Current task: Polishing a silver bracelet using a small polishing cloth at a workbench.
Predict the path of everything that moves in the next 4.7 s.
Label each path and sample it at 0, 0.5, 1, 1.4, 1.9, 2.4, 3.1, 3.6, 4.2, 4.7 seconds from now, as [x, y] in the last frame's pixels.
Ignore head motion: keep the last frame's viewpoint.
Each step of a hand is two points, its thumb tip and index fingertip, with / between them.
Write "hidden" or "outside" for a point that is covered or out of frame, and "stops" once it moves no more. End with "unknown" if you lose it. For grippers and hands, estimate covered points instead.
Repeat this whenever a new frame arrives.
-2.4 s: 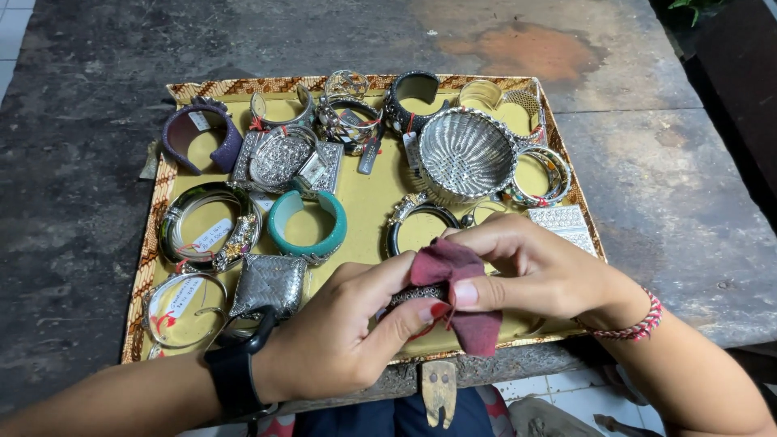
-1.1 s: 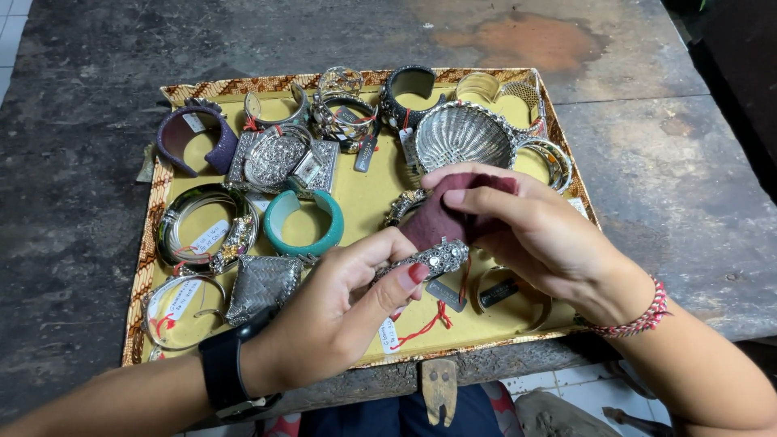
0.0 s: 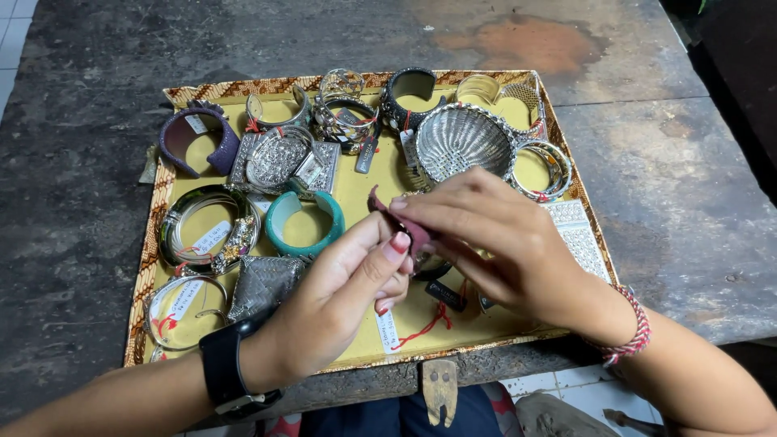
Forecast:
ornate silver bracelet: [419, 252] [422, 260] [408, 280] [410, 274] [435, 271] [421, 307] [421, 287] stops
maroon polishing cloth: [406, 226] [405, 235] [452, 285] [429, 268] [467, 250] [451, 313] [463, 284] [464, 288] [465, 302] [460, 257]
left hand: [401, 245]/[409, 266] [408, 253]/[449, 228] [428, 286]/[450, 279] [417, 280]/[441, 268] [427, 302]/[428, 318] [443, 332]/[436, 337] [406, 303]/[401, 341] [392, 289]/[383, 340] [404, 292]/[373, 334] [401, 287]/[360, 319]
right hand: [420, 245]/[400, 207] [428, 257]/[402, 225] [445, 266]/[444, 272] [453, 266]/[434, 243] [477, 228]/[478, 231] [464, 312]/[457, 289] [490, 270]/[480, 274] [490, 283]/[480, 279] [491, 305]/[484, 298] [490, 252]/[481, 246]

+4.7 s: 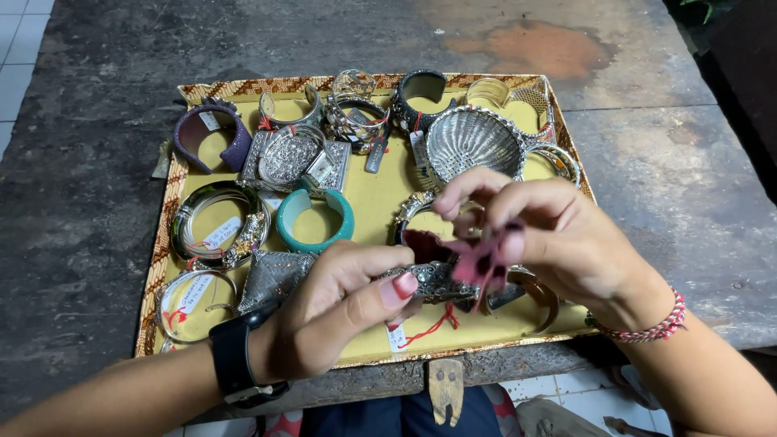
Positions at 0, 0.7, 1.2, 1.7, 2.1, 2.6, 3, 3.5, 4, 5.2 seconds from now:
ornate silver bracelet: [435, 282] [439, 282] [439, 276] [425, 258] [417, 259] [412, 258] [413, 261] [418, 275] [418, 287] hidden
maroon polishing cloth: [471, 255] [527, 172] [487, 186] [485, 236] [433, 265] [424, 255] [428, 267] [426, 274] [432, 284] [423, 307]
left hand: [414, 282]/[372, 313] [428, 290]/[386, 320] [428, 285]/[389, 316] [419, 266]/[400, 296] [413, 266]/[394, 303] [406, 265]/[410, 295] [413, 269]/[389, 306] [398, 241]/[372, 298] [402, 248]/[389, 317] [407, 293]/[416, 338]
right hand: [502, 250]/[493, 244] [552, 112]/[529, 125] [506, 147]/[454, 159] [470, 249]/[419, 201] [504, 270]/[424, 182] [434, 261]/[410, 214] [440, 271]/[412, 233] [451, 273]/[415, 256] [436, 278]/[445, 289] [429, 313]/[423, 313]

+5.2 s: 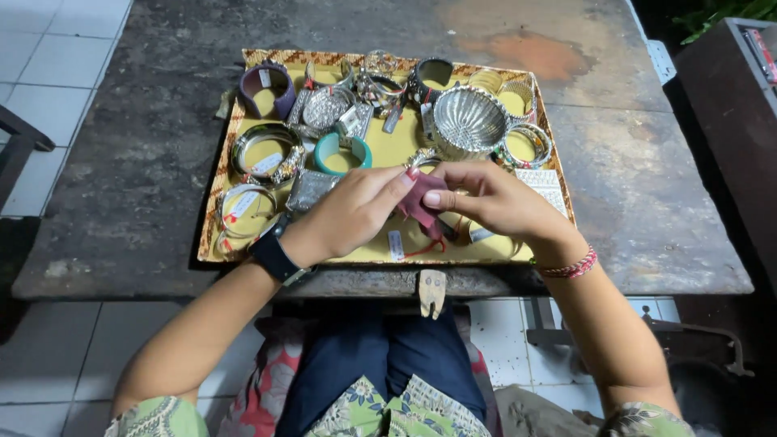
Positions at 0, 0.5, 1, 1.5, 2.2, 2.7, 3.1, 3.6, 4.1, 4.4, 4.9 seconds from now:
ornate silver bracelet: hidden hidden hidden [416, 252] [402, 260] [406, 256] [411, 270] [404, 271] stops
maroon polishing cloth: [422, 200] [418, 215] [427, 226] [446, 233] [432, 251] [433, 254] [440, 257] [436, 255] [443, 250] [432, 262] [434, 255]
left hand: [415, 164]/[416, 214] [411, 186]/[401, 224] [412, 197]/[415, 219] [428, 265]/[442, 250] [417, 249]/[411, 269] [416, 252]/[408, 270] [432, 266]/[411, 273] [419, 272]/[409, 272] [414, 267]/[398, 274] [407, 267]/[423, 260] [410, 271]/[393, 283]
right hand: [426, 202]/[421, 207] [417, 212]/[414, 209] [433, 220]/[434, 228] [460, 232]/[439, 229] [434, 251]/[435, 245] [440, 246]/[428, 236] [438, 255]/[431, 254] [445, 250]/[438, 259] [452, 232]/[453, 233] [453, 250]/[441, 235] [446, 251]/[447, 250]

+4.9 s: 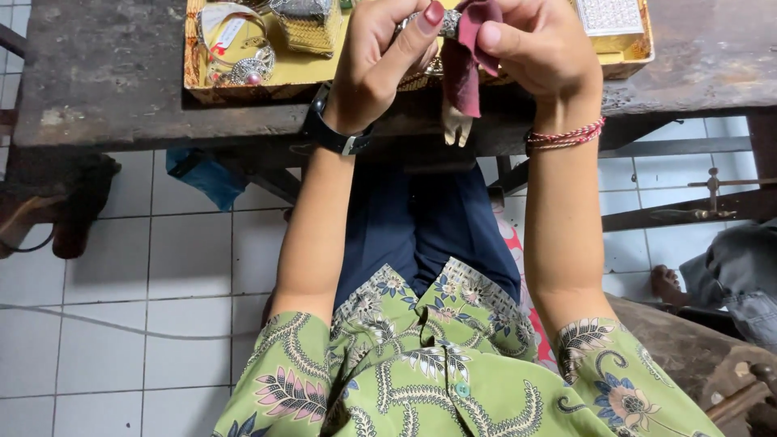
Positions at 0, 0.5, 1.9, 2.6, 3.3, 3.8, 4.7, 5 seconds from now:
ornate silver bracelet: [435, 36] [438, 36] [450, 32] [443, 28] [438, 25] [449, 28] stops
maroon polishing cloth: [469, 51] [464, 63] outside outside [462, 4] outside outside outside
left hand: [440, 13]/[419, 60] [427, 7]/[403, 57] [434, 2]/[412, 57] outside/[421, 43] outside/[434, 32] outside/[415, 45] stops
right hand: [484, 35]/[485, 47] [474, 49]/[456, 37] outside outside outside outside outside outside

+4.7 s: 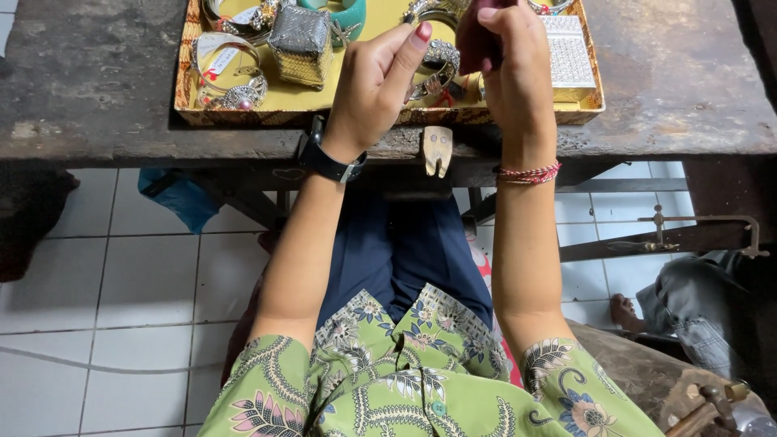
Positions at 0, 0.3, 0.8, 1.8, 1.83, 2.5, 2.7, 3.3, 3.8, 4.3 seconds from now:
ornate silver bracelet: [431, 67] [432, 67] [433, 51] [434, 56] [435, 56] [429, 62] [428, 65] [431, 65] [434, 71] [430, 72]
maroon polishing cloth: [476, 40] [474, 28] [436, 10] [440, 43] [441, 43] [446, 45] [437, 45] [449, 57] [455, 45] [448, 52]
left hand: [427, 37]/[401, 84] [426, 37]/[401, 83] [417, 30]/[413, 68] [426, 38]/[413, 78] [426, 38]/[414, 78] [416, 28]/[443, 26] [415, 32]/[426, 62] [424, 35]/[438, 59] [432, 41]/[413, 84] [423, 36]/[407, 80]
right hand: [485, 16]/[478, 20] [492, 9]/[482, 12] [458, 28]/[462, 18] [452, 34]/[467, 42] [453, 33]/[467, 42] [454, 33]/[457, 19] [444, 45]/[449, 25] [454, 39]/[457, 37] [455, 22]/[467, 28] [449, 33]/[460, 37]

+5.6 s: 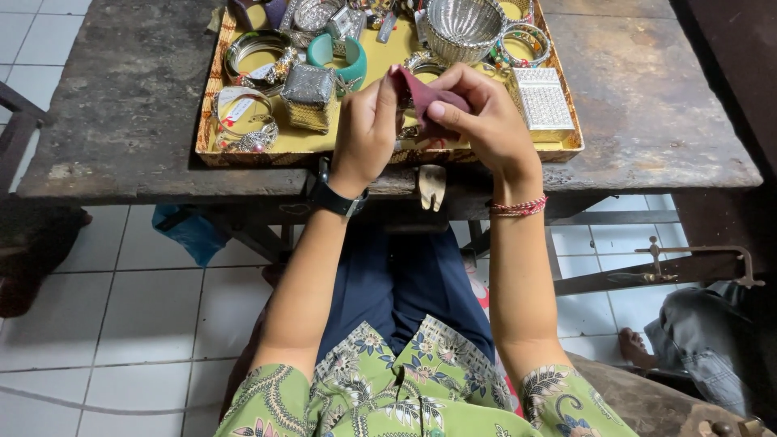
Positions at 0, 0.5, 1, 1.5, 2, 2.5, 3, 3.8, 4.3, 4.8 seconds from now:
ornate silver bracelet: [410, 117] [416, 123] [414, 121] [416, 123] [415, 123] [418, 123] [423, 118] [427, 126] [415, 125] [418, 127]
maroon polishing cloth: [430, 102] [432, 111] [437, 115] [440, 116] [438, 124] [441, 121] [442, 116] [441, 117] [439, 112] [441, 123]
right hand: [430, 109]/[432, 98] [433, 116]/[433, 103] [438, 115]/[436, 101] [440, 116]/[440, 104] [442, 116]/[434, 104] [440, 108]/[438, 105] [438, 109]/[434, 100] [433, 114]/[440, 120] [432, 114]/[431, 114] [432, 121]/[438, 139]

